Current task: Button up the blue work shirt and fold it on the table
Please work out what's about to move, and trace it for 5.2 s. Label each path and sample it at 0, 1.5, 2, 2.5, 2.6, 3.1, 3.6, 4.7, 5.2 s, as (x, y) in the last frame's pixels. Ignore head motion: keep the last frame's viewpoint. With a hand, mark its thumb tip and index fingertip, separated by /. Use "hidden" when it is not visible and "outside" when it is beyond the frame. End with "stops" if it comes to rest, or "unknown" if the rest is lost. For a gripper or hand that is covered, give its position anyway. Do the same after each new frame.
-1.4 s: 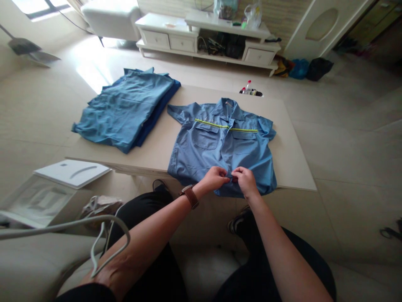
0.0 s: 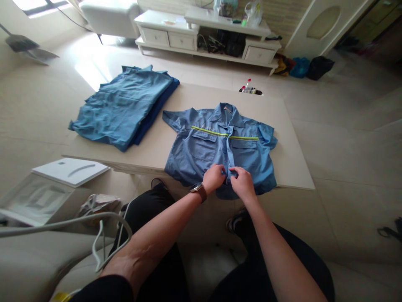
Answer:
left hand: (223, 176)/(225, 172) (223, 171)/(227, 171) (222, 171)/(227, 170) (222, 170)/(226, 171) (222, 170)/(226, 171) (222, 171)/(227, 171) (232, 171)/(228, 173) (225, 170)/(224, 172) (227, 169)/(226, 171)
right hand: (235, 176)/(228, 171) (230, 172)/(229, 163) (230, 172)/(228, 164) (230, 171)/(227, 164) (233, 171)/(227, 164) (230, 172)/(227, 165) stops

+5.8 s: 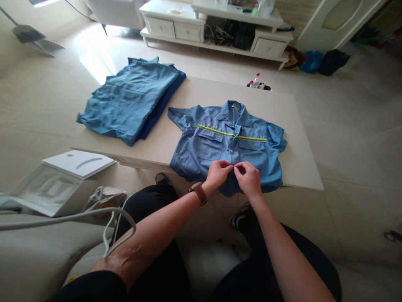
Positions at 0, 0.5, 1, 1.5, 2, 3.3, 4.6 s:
left hand: (232, 167)/(232, 168) (232, 169)/(234, 166) (233, 177)/(236, 178) (230, 184)/(233, 185) (231, 168)/(232, 163) (230, 165)/(234, 165) (237, 171)/(236, 168)
right hand: (236, 168)/(235, 171) (238, 167)/(238, 170) (237, 165)/(241, 164) (240, 174)/(237, 164) (241, 175)/(236, 163) (237, 172)/(233, 161) (241, 166)/(239, 164)

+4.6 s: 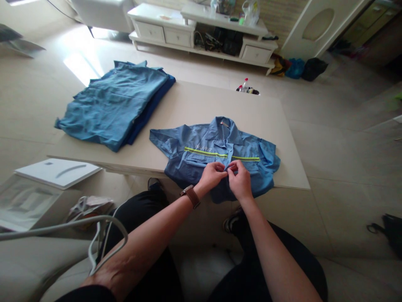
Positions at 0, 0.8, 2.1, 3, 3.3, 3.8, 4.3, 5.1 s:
left hand: (227, 174)/(226, 171) (226, 171)/(227, 169) (226, 172)/(227, 167) (222, 180)/(227, 175) (224, 168)/(225, 162) (228, 164)/(229, 163) stops

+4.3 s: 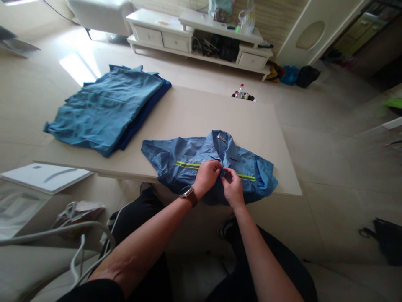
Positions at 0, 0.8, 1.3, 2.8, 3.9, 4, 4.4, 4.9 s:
blue work shirt with yellow stripe: (214, 164) (212, 167) (212, 169) (211, 169) (208, 163) (208, 157) (212, 151) (210, 153)
left hand: (218, 170)/(222, 170) (217, 172)/(221, 172) (223, 181)/(226, 176) (223, 175)/(225, 173) (202, 141)/(200, 131) (204, 128)/(202, 120) (204, 117)/(203, 111) unknown
right hand: (222, 177)/(222, 169) (224, 178)/(224, 169) (227, 176)/(230, 171) (226, 173)/(228, 174) (231, 148)/(233, 141) (231, 135)/(232, 130) (251, 130)/(258, 127) (267, 124)/(267, 128)

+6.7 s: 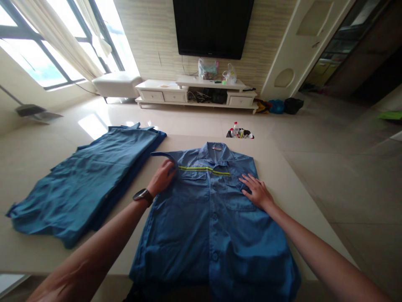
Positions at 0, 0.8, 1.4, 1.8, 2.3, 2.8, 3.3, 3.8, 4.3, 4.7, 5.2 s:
blue work shirt with yellow stripe: (212, 210) (211, 208) (212, 209) (212, 209) (213, 209) (215, 202) (216, 205) (213, 244) outside (201, 250) (205, 221)
left hand: (173, 171)/(174, 168) (189, 169)/(189, 162) (176, 155)/(176, 155) (185, 174)/(184, 167) (178, 173)/(179, 165) (182, 163)/(180, 155) (156, 262)/(147, 278) unknown
right hand: (243, 190)/(239, 180) (243, 190)/(239, 179) (243, 189)/(239, 179) (243, 190)/(239, 179) (243, 189)/(239, 179) (240, 176)/(237, 168) (287, 258)/(293, 263) outside (361, 291)/(361, 289) unknown

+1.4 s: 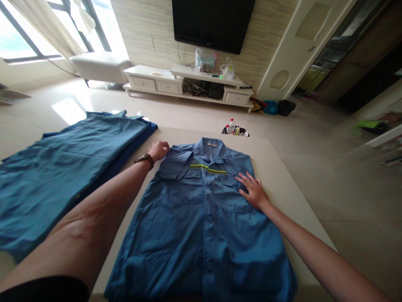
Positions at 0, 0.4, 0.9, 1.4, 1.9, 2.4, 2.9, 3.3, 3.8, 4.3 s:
blue work shirt with yellow stripe: (206, 209) (206, 210) (207, 210) (209, 202) (211, 205) (208, 252) outside (195, 261) (198, 223) (214, 215)
left hand: (168, 150)/(168, 149) (178, 170)/(177, 163) (169, 170)/(171, 160) (174, 158)/(172, 149) (140, 273)/(128, 292) unknown
right hand: (239, 189)/(235, 178) (239, 189)/(235, 178) (239, 189)/(235, 178) (237, 175)/(233, 166) (281, 260)/(287, 264) outside outside unknown

